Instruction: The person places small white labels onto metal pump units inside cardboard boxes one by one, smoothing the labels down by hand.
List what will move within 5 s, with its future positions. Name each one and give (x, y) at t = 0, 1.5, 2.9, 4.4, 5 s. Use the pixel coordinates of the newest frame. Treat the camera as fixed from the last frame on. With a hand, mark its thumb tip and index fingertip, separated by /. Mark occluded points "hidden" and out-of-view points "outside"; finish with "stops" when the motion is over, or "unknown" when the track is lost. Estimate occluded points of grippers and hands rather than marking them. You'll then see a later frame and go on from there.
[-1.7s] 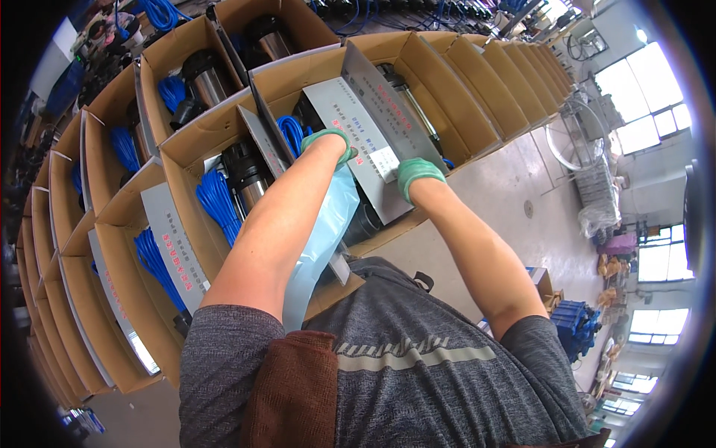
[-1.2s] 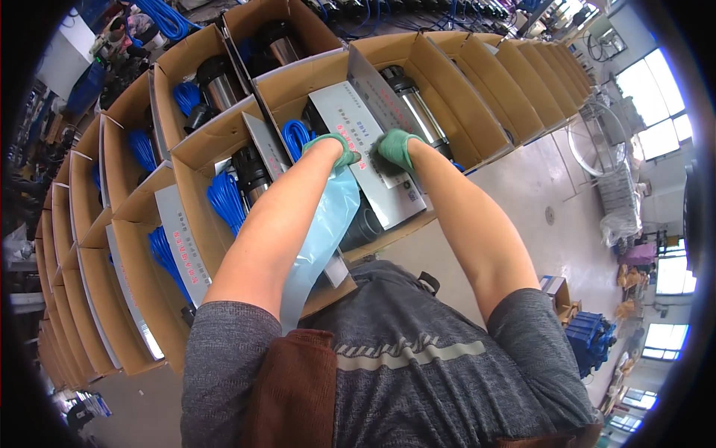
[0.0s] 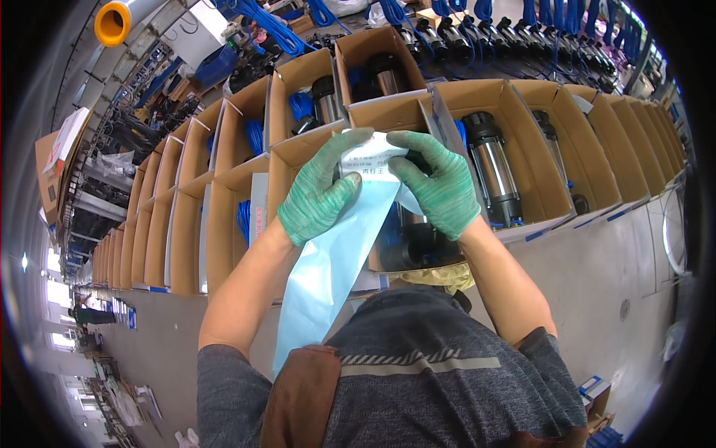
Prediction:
label strip with blue backing: (341, 241) (327, 234) (305, 201) (333, 151) (335, 156)
small white label: hidden (343, 174) (519, 142) (405, 88) (407, 90)
grey cardboard box flap: hidden hidden (411, 59) (398, 86) (401, 88)
left hand: (360, 181)/(366, 135) (352, 191)/(334, 140) (398, 61)/(387, 60) (393, 119)/(381, 124) (395, 122)/(386, 128)
right hand: (393, 168)/(390, 139) (375, 170)/(366, 137) (531, 168)/(533, 152) (412, 95)/(413, 100) (415, 96)/(429, 95)

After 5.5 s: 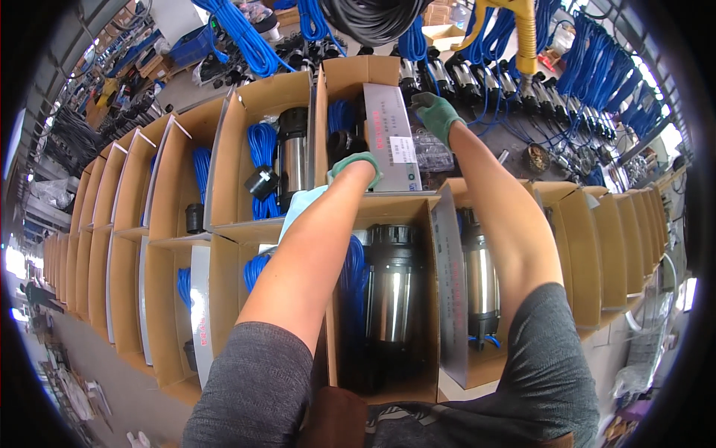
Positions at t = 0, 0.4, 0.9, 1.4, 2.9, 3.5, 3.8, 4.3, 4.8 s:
label strip with blue backing: (300, 207) (281, 297) (266, 299) (291, 446) (531, 396) (534, 399) (483, 370) (466, 342) (422, 331)
small white label: hidden hidden hidden hidden (539, 381) (544, 387) (567, 386) (569, 358) (565, 319)
grey cardboard box flap: (390, 134) (411, 128) stops
grey cardboard box flap: hidden hidden hidden hidden (583, 323) (583, 323) (583, 323) (551, 295) (505, 285)
left hand: (373, 182)/(364, 186) (378, 134)/(369, 127) (196, 304)/(187, 255) outside (544, 385)/(538, 367) (565, 368)/(549, 346) (544, 311)/(507, 311) (535, 298)/(500, 298) (478, 304)/(455, 297)
right hand: (415, 113)/(408, 99) (535, 184)/(527, 157) (544, 329)/(545, 308) (503, 394)/(507, 381) (538, 386)/(546, 380) (543, 392)/(552, 394) (577, 386)/(584, 377) (574, 368)/(578, 356) (580, 330)/(576, 316)

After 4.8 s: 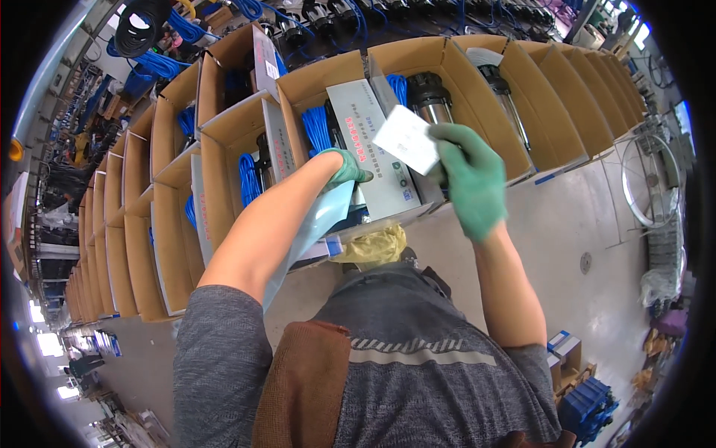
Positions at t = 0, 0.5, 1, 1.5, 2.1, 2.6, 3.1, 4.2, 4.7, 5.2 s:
label strip with blue backing: (324, 218) (350, 218) (366, 217) stops
small white label: (408, 139) (385, 163) (390, 171) (394, 173) (389, 175) (381, 175) (384, 168) (374, 162) (370, 161) hidden
left hand: (371, 180)/(354, 182) (381, 179)/(372, 167) (389, 173)/(382, 162) (388, 175)/(382, 165) (386, 176)/(379, 168) (379, 175)/(370, 170) (385, 174)/(373, 170) (384, 174)/(377, 167) stops
right hand: (446, 149)/(433, 135) (404, 163)/(401, 155) (410, 176)/(409, 165) (419, 180)/(416, 169) (410, 180)/(416, 167) (399, 194)/(401, 180) (410, 176)/(403, 171) (399, 158)/(400, 157) (389, 150)/(390, 149) (403, 174)/(397, 172)

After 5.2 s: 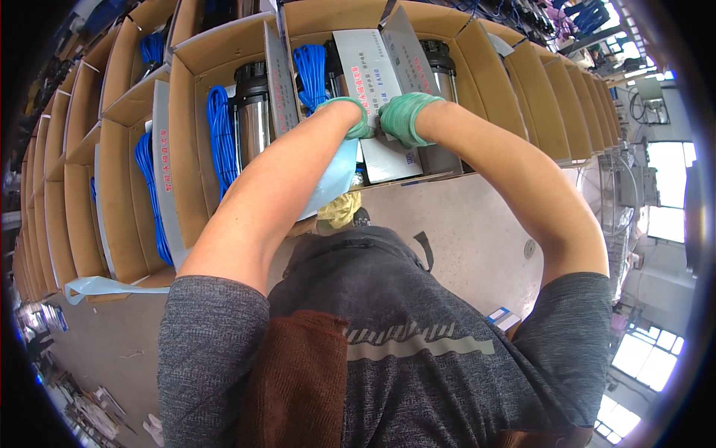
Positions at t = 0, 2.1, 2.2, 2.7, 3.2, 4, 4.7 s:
label strip with blue backing: (338, 176) (339, 142) (379, 170) (438, 180) (443, 260) (532, 171) (422, 140)
small white label: hidden hidden hidden (459, 180) (469, 237) (577, 199) (579, 174)
grey cardboard box flap: (373, 95) (403, 76) stops
grey cardboard box flap: hidden hidden hidden hidden hidden (547, 111) (464, 99)
left hand: (370, 131)/(359, 119) (386, 103)/(386, 95) (422, 124)/(416, 94) (454, 191)/(435, 132) (448, 211)/(449, 200) (549, 145)/(519, 135) (469, 123)/(443, 117)
right hand: (405, 136)/(396, 133) (483, 97)/(465, 86) (490, 131)/(471, 99) (453, 180)/(456, 137) (472, 229)/(474, 215) (562, 209)/(575, 203) (577, 185)/(578, 183)

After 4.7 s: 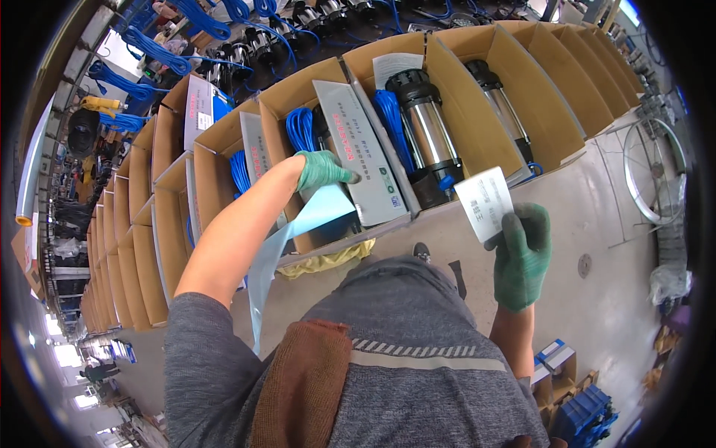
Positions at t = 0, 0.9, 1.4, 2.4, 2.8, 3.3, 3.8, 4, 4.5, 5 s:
label strip with blue backing: (317, 213) (308, 242) (311, 243) (313, 243) (308, 245) (287, 208) (440, 204) (462, 217) (470, 220) (469, 190)
small white label: (486, 204) (377, 164) (380, 172) (385, 180) (389, 178) (389, 178) hidden hidden hidden hidden
small white label: hidden hidden hidden hidden hidden hidden hidden (451, 220) (466, 220) (505, 240)
grey cardboard box flap: (360, 151) (367, 152) (368, 151) (374, 152) (371, 151) (368, 128) stops
left hand: (362, 179)/(351, 177) (371, 189)/(372, 168) (370, 190)/(373, 170) (373, 186)/(374, 169) (367, 189)/(367, 168) (313, 166)/(314, 163) (440, 234)/(414, 166) (485, 243)/(443, 187) (465, 200)/(459, 191) (472, 133)/(463, 148)
right hand: (509, 216)/(513, 210) (403, 159)/(399, 155) (399, 164)/(404, 168) (405, 185)/(413, 183) (373, 134)/(371, 123) (431, 141)/(417, 124) (463, 209)/(452, 157) (477, 217)/(466, 187) (488, 219)/(484, 205) (535, 241)/(544, 232)

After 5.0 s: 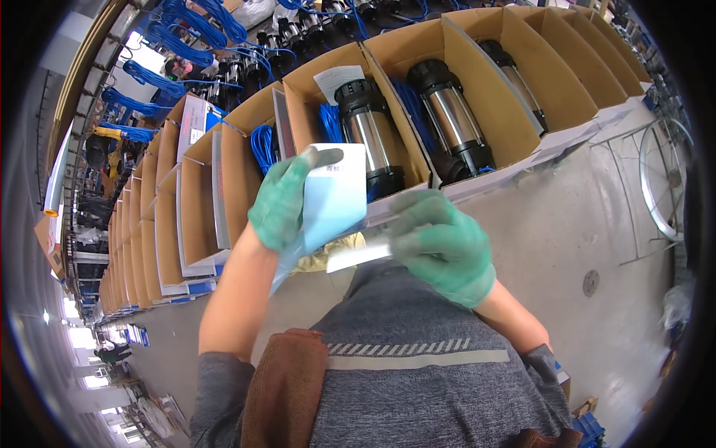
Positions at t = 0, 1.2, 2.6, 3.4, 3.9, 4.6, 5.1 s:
label strip with blue backing: (331, 202) (326, 204) (341, 216) (342, 212) (331, 141) (465, 134) (482, 143)
small white label: (360, 253) (383, 133) (411, 156) (406, 143) (401, 129) hidden hidden
grey cardboard box flap: (401, 118) (382, 134) (384, 134) (386, 133) (385, 86) stops
left hand: (315, 148)/(340, 160) (382, 177)/(377, 168) (391, 174)/(379, 177) (390, 178)/(380, 169) (341, 123)/(345, 122) (474, 140)/(421, 90) (455, 72)/(469, 105)
right hand: (397, 258)/(392, 248) (409, 125)/(411, 106) (421, 163)/(423, 155) (403, 158)/(398, 149) (413, 97)/(402, 82) (476, 130)/(465, 101) (494, 138)/(489, 116)

